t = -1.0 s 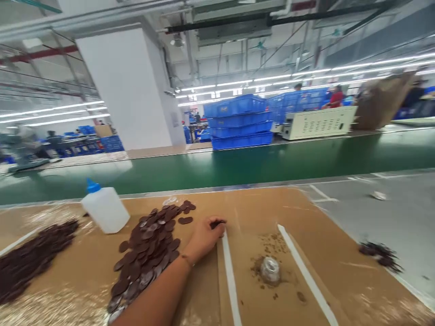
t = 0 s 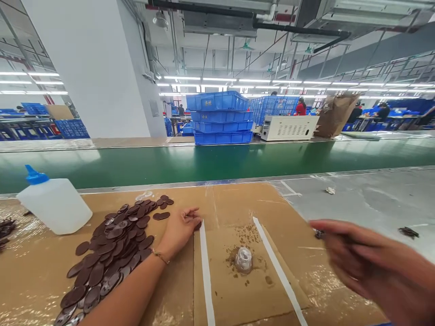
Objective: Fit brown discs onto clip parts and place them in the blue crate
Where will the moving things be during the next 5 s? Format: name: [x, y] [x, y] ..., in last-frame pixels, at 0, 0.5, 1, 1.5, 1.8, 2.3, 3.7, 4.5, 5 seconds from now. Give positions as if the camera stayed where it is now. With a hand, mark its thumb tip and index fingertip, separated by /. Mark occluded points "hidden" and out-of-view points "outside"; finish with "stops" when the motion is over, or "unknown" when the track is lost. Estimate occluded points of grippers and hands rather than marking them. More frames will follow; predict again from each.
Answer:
brown oval disc: [191, 216] [193, 215] [200, 216] [203, 218] [203, 217] [203, 218] [204, 218] [228, 232] [229, 233]
brown pronged clip part: [319, 234] [238, 224] [247, 245] [242, 248] [242, 246] [242, 246] [242, 246] [236, 225] [232, 229]
left hand: [203, 218]/[200, 210] [205, 212]/[203, 210] [210, 221]/[207, 211] [211, 224]/[207, 210] [212, 223]/[208, 210] [212, 224]/[209, 211] [215, 224]/[211, 212] [236, 245]/[232, 222] [236, 242]/[235, 225]
right hand: [335, 236]/[309, 231] [237, 220]/[233, 220] [240, 241]/[246, 240] [238, 244]/[243, 243] [238, 241]/[244, 241] [239, 243]/[244, 244] [241, 243]/[245, 246] [238, 220]/[240, 222] [232, 227]/[235, 227]

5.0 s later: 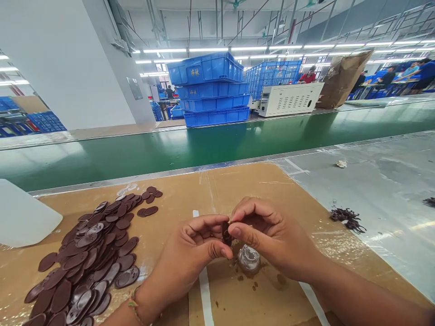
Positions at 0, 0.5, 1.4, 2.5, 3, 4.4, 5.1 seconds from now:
brown oval disc: [226, 234] [225, 236] [220, 248] [220, 252] [220, 254] stops
brown pronged clip part: [230, 230] [229, 231] [226, 239] [223, 243] stops
left hand: [237, 246]/[234, 222] [237, 240]/[231, 246] [227, 249]/[218, 237] stops
right hand: [230, 228]/[235, 226] [227, 228]/[237, 232] [223, 235]/[238, 239] [221, 243]/[240, 250] [220, 246]/[241, 253] [223, 247]/[244, 258] [220, 247]/[246, 257]

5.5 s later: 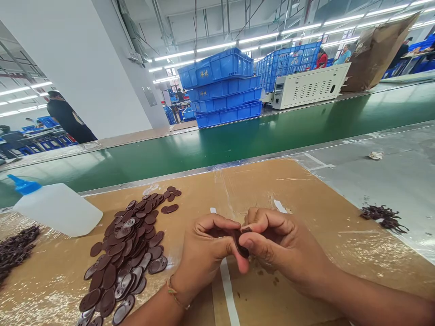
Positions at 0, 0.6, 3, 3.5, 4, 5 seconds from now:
brown oval disc: [242, 246] [241, 246] outside hidden hidden hidden
brown pronged clip part: [245, 237] [245, 236] outside hidden hidden hidden
brown oval disc: [166, 210] [166, 210] hidden hidden [214, 196] [209, 202]
brown pronged clip part: hidden hidden hidden hidden [367, 209] [265, 243]
right hand: [241, 239]/[264, 252] [241, 237]/[266, 251] outside outside [364, 205]/[364, 214] [266, 243]/[265, 248]

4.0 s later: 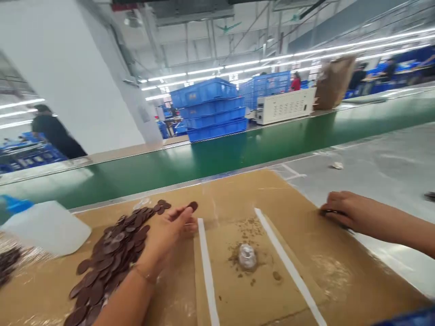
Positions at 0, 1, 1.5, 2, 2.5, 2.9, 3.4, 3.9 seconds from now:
brown oval disc: [192, 207] [190, 211] [189, 213] [192, 213] [203, 215] [218, 229] [215, 225] [217, 228]
brown pronged clip part: [324, 212] [238, 247] [241, 241] [241, 246] [245, 219] [242, 218] [243, 209] [223, 225]
left hand: [192, 211]/[189, 212] [194, 211]/[192, 210] [197, 217]/[193, 203] [201, 218]/[194, 203] [210, 222]/[206, 205] [224, 240]/[222, 218] [223, 236]/[219, 214] [227, 242]/[227, 219]
right hand: [321, 209]/[322, 216] [239, 247]/[238, 252] [242, 240]/[241, 245] [248, 248]/[242, 252] [240, 216]/[242, 217] [238, 212]/[241, 213] [238, 204]/[239, 207] [224, 222]/[225, 223]

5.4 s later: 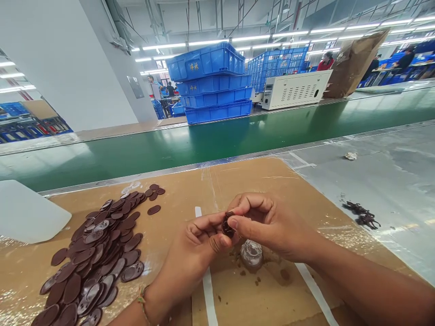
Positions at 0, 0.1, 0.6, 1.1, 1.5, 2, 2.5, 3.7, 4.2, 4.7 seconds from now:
brown oval disc: [228, 226] [227, 226] [226, 225] [222, 239] stops
brown pronged clip part: [230, 221] [230, 221] [228, 220] [225, 230] stops
left hand: [234, 236]/[236, 220] [235, 237]/[235, 221] [234, 231]/[234, 222] [227, 231]/[219, 228] stops
right hand: [229, 224]/[239, 227] [229, 223]/[239, 226] [228, 221]/[235, 225] [227, 231]/[236, 241] [226, 233]/[236, 244] [225, 232]/[235, 245] [226, 230]/[241, 243] [226, 231]/[237, 247] stops

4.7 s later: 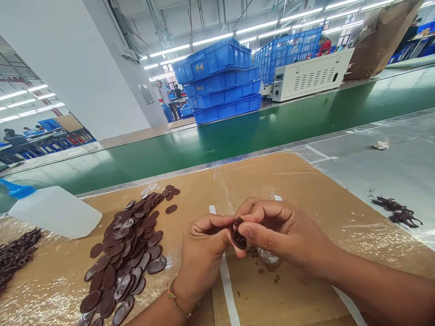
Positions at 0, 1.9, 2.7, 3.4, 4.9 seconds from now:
brown oval disc: [238, 236] [236, 241] [242, 226] [365, 193] hidden
brown pronged clip part: [240, 227] [237, 230] [244, 218] [384, 182] hidden
left hand: [243, 229]/[232, 225] [244, 232]/[234, 225] [251, 230]/[240, 217] unknown
right hand: [240, 228]/[250, 243] [239, 231]/[247, 251] [244, 216]/[246, 223] [387, 189]/[405, 195] outside

